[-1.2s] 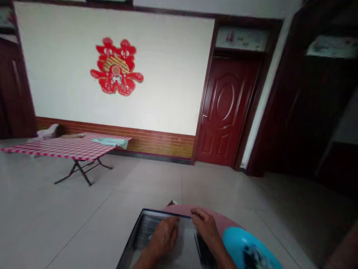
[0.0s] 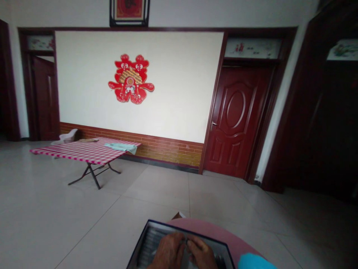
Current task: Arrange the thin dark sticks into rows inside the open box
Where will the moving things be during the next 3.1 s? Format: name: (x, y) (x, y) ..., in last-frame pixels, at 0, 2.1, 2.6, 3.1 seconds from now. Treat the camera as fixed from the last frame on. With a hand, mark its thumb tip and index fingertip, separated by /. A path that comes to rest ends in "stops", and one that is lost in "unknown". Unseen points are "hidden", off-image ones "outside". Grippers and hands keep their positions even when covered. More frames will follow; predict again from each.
left hand: (182, 245)/(186, 245) (183, 244)/(190, 238) (181, 244)/(187, 243) (182, 245)/(185, 250)
right hand: (188, 241)/(185, 238) (189, 238)/(186, 241) (190, 239)/(187, 241) (193, 239)/(187, 246)

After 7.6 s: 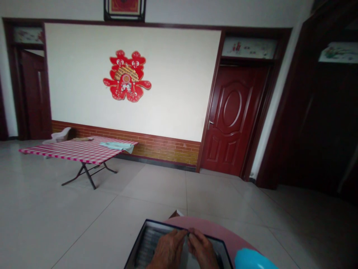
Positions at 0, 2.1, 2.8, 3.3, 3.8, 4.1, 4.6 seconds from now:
translucent pen cap: hidden (209, 237) (190, 233) (188, 236) (189, 237) (189, 239) (189, 236)
left hand: (180, 242)/(189, 233) (180, 241)/(186, 234) (183, 241)/(190, 232) (181, 239)/(185, 242) (181, 244)/(185, 246) (180, 248)/(185, 245) (181, 241)/(187, 235)
right hand: (189, 234)/(187, 231) (210, 237)/(207, 233) (191, 232)/(191, 229) (189, 234)/(188, 229) (190, 234)/(186, 235) (190, 237)/(187, 239) (193, 233)/(191, 228)

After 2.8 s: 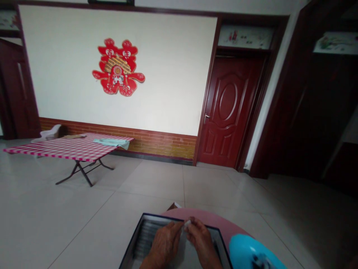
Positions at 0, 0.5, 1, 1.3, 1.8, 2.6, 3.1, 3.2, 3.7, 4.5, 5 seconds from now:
clear pen barrel: (182, 226) (180, 228) (181, 230) (181, 231) (182, 227) (166, 228) (166, 230) (166, 231) hidden hidden hidden
clear pen barrel: hidden hidden hidden hidden hidden hidden hidden hidden hidden (187, 234) (175, 218)
left hand: (179, 232)/(187, 223) (178, 230)/(182, 233) (178, 234)/(182, 236) (177, 238)/(182, 235) (178, 232)/(184, 226) (160, 239)/(164, 239) (159, 236)/(161, 239) (158, 239)/(162, 238) (161, 234)/(162, 235) (172, 220)/(172, 229) (179, 213)/(181, 213)
right hand: (188, 223)/(188, 220) (186, 225)/(185, 220) (186, 225)/(183, 226) (186, 227)/(184, 230) (189, 224)/(188, 219) (181, 233)/(178, 229) (178, 247)/(172, 246) (179, 243)/(174, 241) outside (203, 249)/(201, 253) (195, 247)/(191, 249)

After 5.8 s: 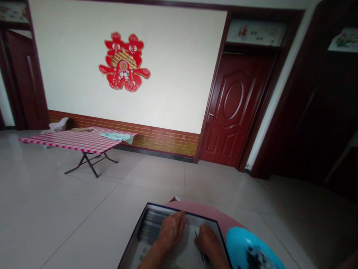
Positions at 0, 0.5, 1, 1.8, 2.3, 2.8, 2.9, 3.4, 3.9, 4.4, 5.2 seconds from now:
clear pen barrel: (183, 216) (185, 217) (186, 217) (184, 223) (187, 221) (185, 221) (185, 221) (187, 224) (187, 219) (186, 223) (186, 224)
left hand: (183, 219)/(186, 214) (184, 222)/(188, 218) (184, 223)/(189, 219) (184, 224)/(185, 230) (181, 225)/(190, 215) (181, 224)/(188, 219) (182, 225)/(189, 220) (184, 226)/(190, 220) (184, 224)/(189, 219) (185, 227)/(190, 226) (184, 226)/(187, 228)
right hand: (203, 237)/(199, 234) (196, 219)/(194, 219) (199, 215)/(196, 218) unknown

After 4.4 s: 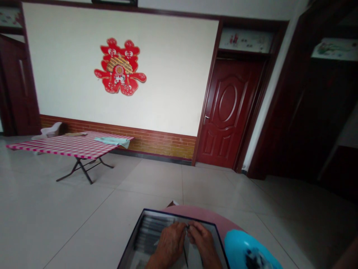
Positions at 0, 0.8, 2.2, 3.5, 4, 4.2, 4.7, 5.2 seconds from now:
clear pen barrel: (184, 228) (184, 229) (187, 232) (186, 233) (186, 232) (187, 233) (178, 214) (180, 213)
left hand: (182, 232)/(188, 231) (182, 232)/(185, 234) (185, 234)/(186, 236) (184, 235)/(184, 237) (185, 235)/(185, 239) (185, 236)/(186, 239) (181, 222)/(179, 217) (176, 223)/(178, 214)
right hand: (189, 227)/(187, 226) (189, 232)/(185, 228) (191, 225)/(187, 236) (189, 229)/(187, 239) (191, 227)/(189, 242) (190, 228)/(187, 242) (192, 226)/(186, 239) (206, 232)/(199, 227)

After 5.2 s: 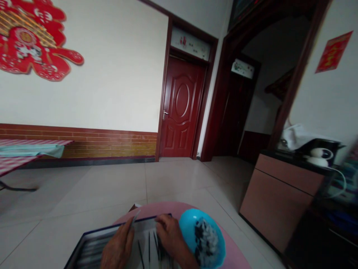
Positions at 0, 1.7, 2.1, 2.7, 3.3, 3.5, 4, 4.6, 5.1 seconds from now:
clear pen barrel: (135, 217) (142, 228) (141, 230) (140, 235) (139, 235) (138, 235) (139, 236) (138, 235) (119, 231)
translucent pen cap: hidden (149, 223) (148, 225) (146, 227) (144, 229) (143, 230) (143, 231) (142, 231) hidden
left hand: (130, 231)/(133, 219) (136, 239)/(146, 222) (137, 239)/(146, 228) (139, 237)/(143, 242) (137, 237)/(140, 243) (136, 240)/(139, 244) (135, 244)/(140, 244) (135, 243)/(141, 241) (112, 239)/(117, 236)
right hand: (161, 225)/(154, 224) (154, 221)/(152, 218) (150, 227)/(151, 219) (147, 225)/(147, 220) (145, 227)/(144, 221) (144, 228)/(142, 227) (143, 229)/(143, 229) (144, 227)/(143, 226) (147, 221)/(148, 216)

